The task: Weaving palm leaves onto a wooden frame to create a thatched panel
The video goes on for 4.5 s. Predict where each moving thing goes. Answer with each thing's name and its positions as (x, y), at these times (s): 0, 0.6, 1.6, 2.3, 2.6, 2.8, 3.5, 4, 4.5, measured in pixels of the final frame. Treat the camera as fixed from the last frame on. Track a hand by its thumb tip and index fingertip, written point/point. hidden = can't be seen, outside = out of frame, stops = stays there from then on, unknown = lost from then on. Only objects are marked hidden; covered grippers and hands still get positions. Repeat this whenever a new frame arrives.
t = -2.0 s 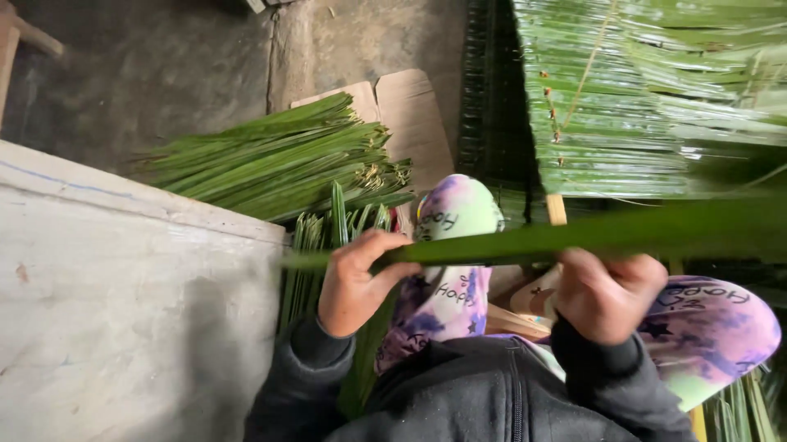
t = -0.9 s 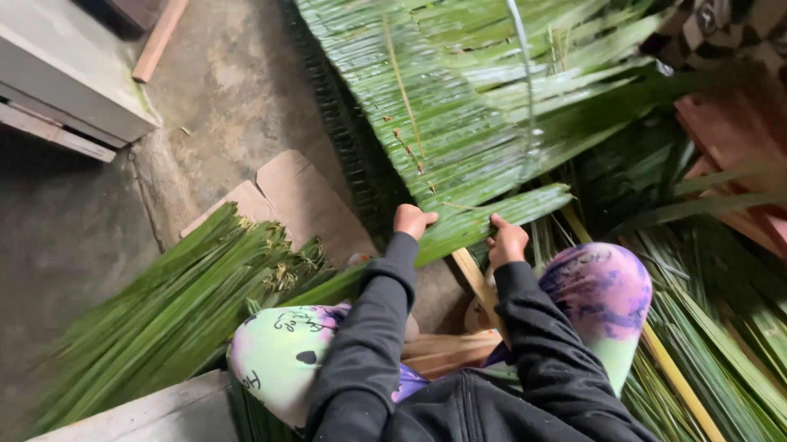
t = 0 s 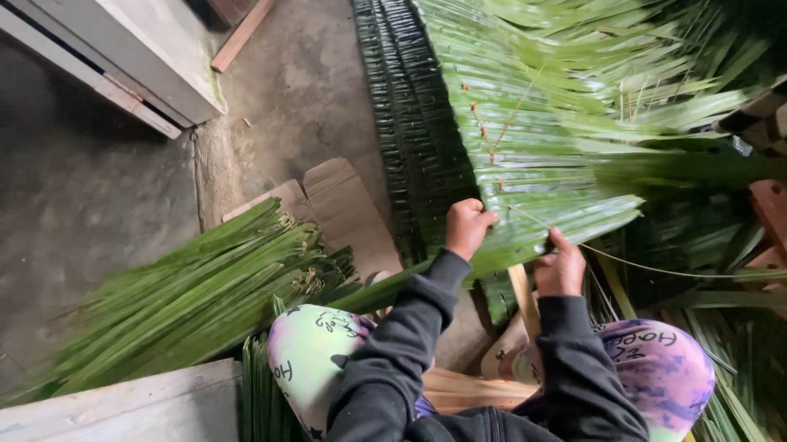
long green palm leaf: (492, 252) (469, 257) (466, 258) (479, 254) (483, 253) (483, 252) (488, 250) (497, 248) (507, 249)
left hand: (495, 218)/(488, 215) (474, 252)/(465, 247) (473, 250)/(470, 239) (472, 250)/(469, 241) (472, 250)/(467, 241) (473, 250)/(466, 241) (477, 250)/(461, 246) (482, 247)/(469, 247) (495, 239)/(481, 239)
right hand: (555, 225)/(560, 236) (519, 231)/(528, 237) (520, 234)/(530, 246) (508, 234)/(515, 244) (510, 235)/(517, 243) (512, 235)/(518, 243) (510, 235)/(519, 245) (514, 237)/(523, 249) (513, 239)/(522, 257)

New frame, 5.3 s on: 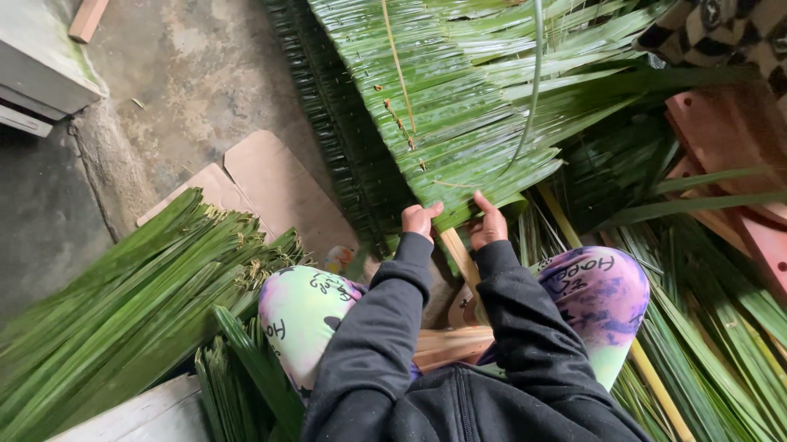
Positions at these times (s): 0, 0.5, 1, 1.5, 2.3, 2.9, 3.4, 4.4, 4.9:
long green palm leaf: (465, 206) (485, 195) (508, 198) (504, 203) (496, 185) (496, 178) stops
thin pale binding strip: (537, 74) (537, 74) (537, 74) (537, 74) (537, 74) (537, 74) (537, 74) (570, 26) (603, 74)
left hand: (440, 200)/(430, 203) (441, 202)/(429, 205) (435, 199)/(437, 207) (426, 197)/(430, 205) (427, 199)/(431, 211) (436, 187)/(427, 195) (433, 189)/(426, 192) (417, 123)/(411, 118) (404, 95)/(405, 101)
right hand: (479, 187)/(480, 197) (493, 159)/(499, 181) (509, 172)/(516, 192) (508, 179)/(515, 204) (503, 161)/(503, 178) (496, 155)/(499, 171) (486, 155)/(490, 168) (448, 180)/(458, 182) (444, 176)/(454, 179)

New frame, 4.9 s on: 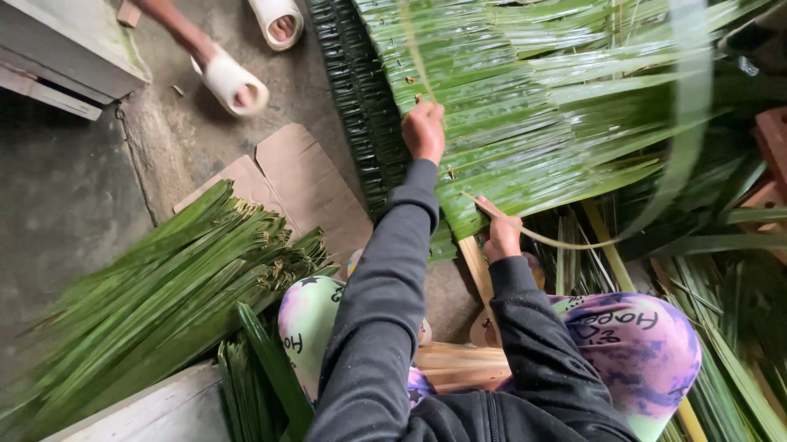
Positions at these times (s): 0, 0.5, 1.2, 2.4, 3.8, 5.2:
thin pale binding strip: (682, 160) (687, 128) (636, 348) (695, 314) (652, 311) (731, 276)
left hand: (440, 109)/(441, 116) (461, 186)/(456, 188) (464, 196)/(459, 197) (467, 208)/(461, 206) (453, 233)/(453, 224) (456, 222)/(461, 220)

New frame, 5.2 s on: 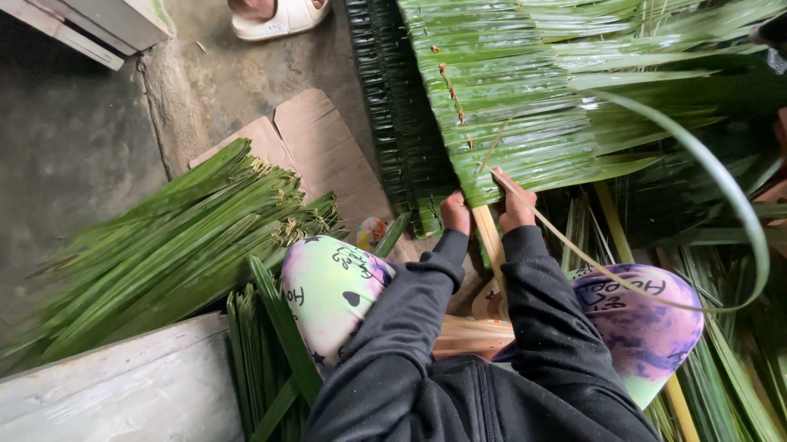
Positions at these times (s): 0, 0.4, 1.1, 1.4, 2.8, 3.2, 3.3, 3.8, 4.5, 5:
thin pale binding strip: (753, 227) (692, 266) (744, 220) (748, 232) (706, 154) (519, 252) (540, 277) (591, 304) (529, 112) (537, 120)
left hand: (469, 196)/(475, 194) (464, 202)/(471, 206) (462, 202)/(472, 200) (460, 199)/(473, 196) (520, 215)/(520, 219) (582, 310)/(572, 316) (631, 366)/(622, 373) (598, 421)/(594, 424) (492, 153)/(487, 152) (471, 135)/(470, 136)
right hand: (494, 164)/(500, 176) (497, 167)/(504, 179) (494, 166)/(502, 178) (491, 164)/(500, 179) (488, 181)/(492, 191) (492, 180)/(494, 181) stops

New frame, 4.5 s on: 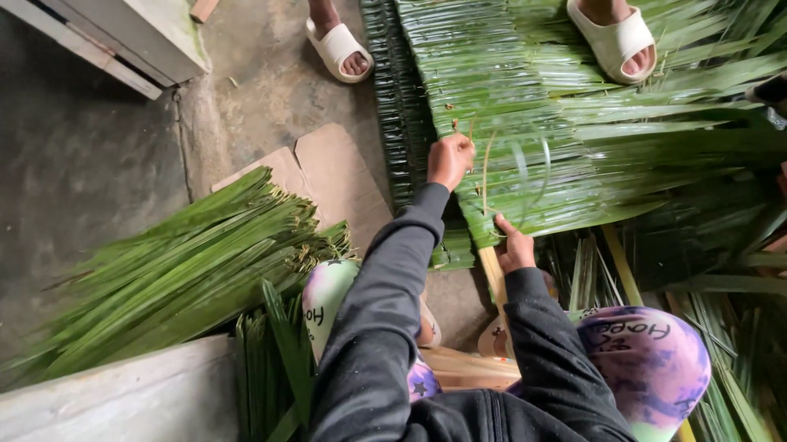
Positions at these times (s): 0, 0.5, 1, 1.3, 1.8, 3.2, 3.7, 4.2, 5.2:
long green palm leaf: (556, 219) (556, 216) (555, 217) (558, 219) (557, 223) (559, 224) (559, 222) (559, 223) (571, 223)
thin pale binding strip: (541, 153) (547, 160) (555, 164) (554, 158) (582, 227) (503, 257) (654, 268) (668, 293) (662, 306)
left hand: (504, 190)/(500, 190) (482, 170)/(481, 171) (470, 191)/(467, 189) (501, 232)/(499, 232) (565, 299)/(553, 292) (556, 289)/(538, 294) (597, 321)/(590, 338) (603, 338)/(595, 349) (570, 366)/(575, 333)
right hand: (498, 212)/(505, 219) (499, 211)/(503, 218) (498, 211)/(501, 218) (502, 210)/(505, 217) (496, 212)/(498, 222) (503, 209)/(507, 221) (504, 213)/(508, 222) (506, 211)/(509, 220) (522, 213)/(512, 216)

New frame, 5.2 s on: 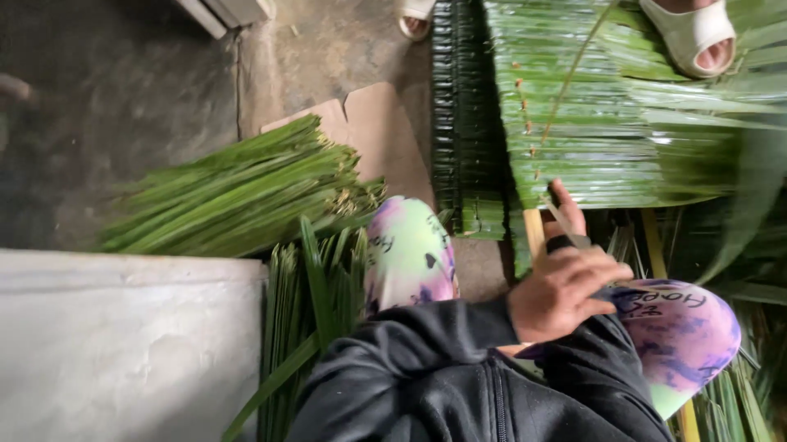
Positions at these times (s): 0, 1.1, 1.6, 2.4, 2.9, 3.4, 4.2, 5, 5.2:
long green palm leaf: (609, 196) hidden hidden (568, 182) (567, 188) (576, 188) (605, 179) stops
thin pale binding strip: (701, 273) hidden hidden hidden hidden outside stops
pair of green palm leaves: hidden (307, 259) (311, 274) (321, 258) (334, 224) (327, 201) (331, 198) (498, 210) (487, 211)
left hand: (608, 308)/(619, 274) (323, 289)/(307, 278) (321, 299)/(312, 296) (325, 278)/(314, 272) (371, 200)/(372, 192) (394, 196)/(397, 184) (443, 220)/(445, 220) (502, 234)/(522, 211) (513, 220)/(519, 208)

